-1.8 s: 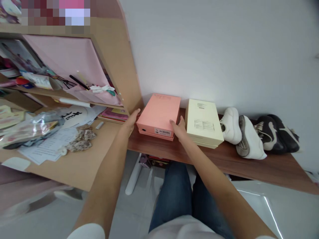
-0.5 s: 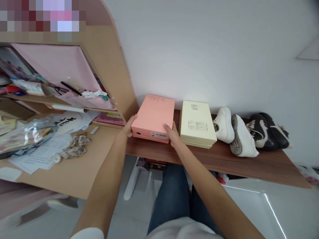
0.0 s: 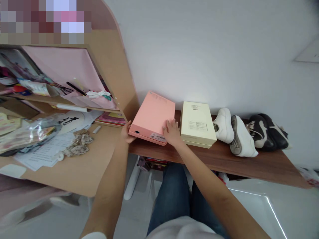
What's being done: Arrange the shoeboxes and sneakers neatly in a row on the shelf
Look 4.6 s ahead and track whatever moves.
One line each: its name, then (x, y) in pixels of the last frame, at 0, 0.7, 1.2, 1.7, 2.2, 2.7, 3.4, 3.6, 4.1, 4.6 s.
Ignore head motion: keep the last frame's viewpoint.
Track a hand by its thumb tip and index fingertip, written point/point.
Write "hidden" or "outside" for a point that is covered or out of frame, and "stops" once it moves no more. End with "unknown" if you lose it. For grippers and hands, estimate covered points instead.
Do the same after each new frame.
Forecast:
left hand: (132, 122)/(138, 122) (140, 118)/(147, 115) (140, 114)/(145, 114) (142, 120)/(144, 120) (138, 129)/(140, 127) (135, 122)/(135, 118) (138, 123)/(137, 119) (139, 122)/(138, 118) (138, 119)/(136, 117) (168, 117)/(166, 106)
right hand: (162, 126)/(166, 121) (153, 113)/(161, 107) unknown

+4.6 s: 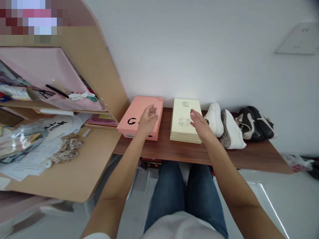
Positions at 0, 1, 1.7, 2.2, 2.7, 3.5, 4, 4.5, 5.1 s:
left hand: (157, 115)/(154, 105) (171, 121)/(174, 122) (172, 121)/(175, 124) (170, 125)/(175, 127) (175, 124)/(181, 123) (178, 118)/(176, 109) (171, 119)/(177, 121) (174, 127)/(178, 129) (176, 123)/(172, 118)
right hand: (191, 114)/(190, 109) (196, 122)/(195, 120) (196, 123)/(195, 123) (197, 127)/(198, 121) (192, 122)/(192, 114) (191, 121)/(191, 111) (196, 123)/(197, 112) (208, 126)/(206, 117) (207, 122)/(199, 122)

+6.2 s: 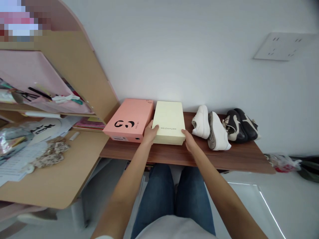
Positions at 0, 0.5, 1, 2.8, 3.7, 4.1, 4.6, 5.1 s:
white sneaker: (201, 122) (201, 122) (201, 122) (204, 120) (196, 118) (194, 118) (192, 120) (192, 119)
white sneaker: (218, 133) (218, 133) (218, 133) (221, 130) (211, 122) (209, 123) stops
left hand: (158, 127)/(155, 120) (156, 126)/(153, 120) (156, 124)/(153, 117) (207, 135)/(202, 129) (201, 133)/(203, 129) (200, 133)/(201, 130) stops
right hand: (182, 130)/(178, 128) (181, 131)/(178, 128) (185, 129)/(184, 125) (222, 146)/(220, 139) (213, 136)/(214, 133) (211, 136)/(211, 132) (210, 137)/(209, 133) (209, 136)/(208, 131)

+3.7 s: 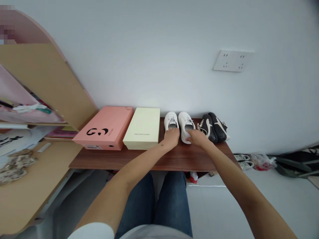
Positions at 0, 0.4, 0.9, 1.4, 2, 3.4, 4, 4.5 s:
black sneaker with cream stripe: (208, 128) (208, 128) (208, 128) (208, 128) (205, 125) (199, 127) (201, 126) (202, 126)
left hand: (175, 138)/(177, 134) (174, 138)/(176, 135) (173, 138)/(175, 135) (173, 139)/(174, 134) (194, 142)/(195, 135) (210, 145)/(209, 140) (210, 143)/(211, 138) (210, 142)/(211, 137)
right hand: (187, 140)/(188, 137) (186, 140)/(186, 137) (185, 141)/(185, 137) (183, 140)/(184, 136) (199, 134)/(200, 133) (219, 143)/(220, 137) (218, 144)/(215, 137) (218, 143)/(216, 136)

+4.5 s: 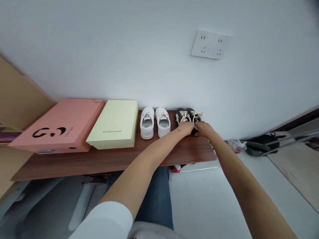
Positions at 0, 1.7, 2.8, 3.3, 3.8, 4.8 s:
pink shoebox: (60, 126) (53, 129) (64, 127) stops
cream shoebox: (114, 124) (114, 124) (114, 124) (110, 117) (114, 129) (113, 126)
white sneaker: (163, 122) (163, 122) (163, 122) (163, 122) (163, 122) (166, 128)
left hand: (189, 135)/(191, 130) (9, 138)/outside (90, 147)/(87, 136) (117, 135)/(113, 122) (105, 143)/(88, 134) unknown
right hand: (197, 135)/(195, 128) (71, 151)/(71, 152) (132, 141)/(135, 137) (121, 144)/(119, 144) (129, 137)/(131, 135) (173, 138)/(174, 141)

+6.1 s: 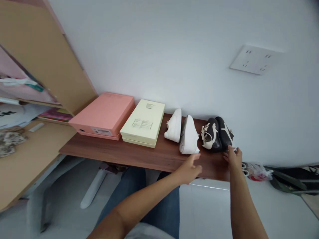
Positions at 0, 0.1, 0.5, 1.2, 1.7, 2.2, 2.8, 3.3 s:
right hand: (228, 145)/(236, 146) (227, 147)/(238, 147) (160, 138)/(164, 128) (116, 136)/(124, 123) (90, 196)/(95, 207) (100, 142)/(109, 133) (113, 114)/(129, 114) (108, 119)/(124, 118)

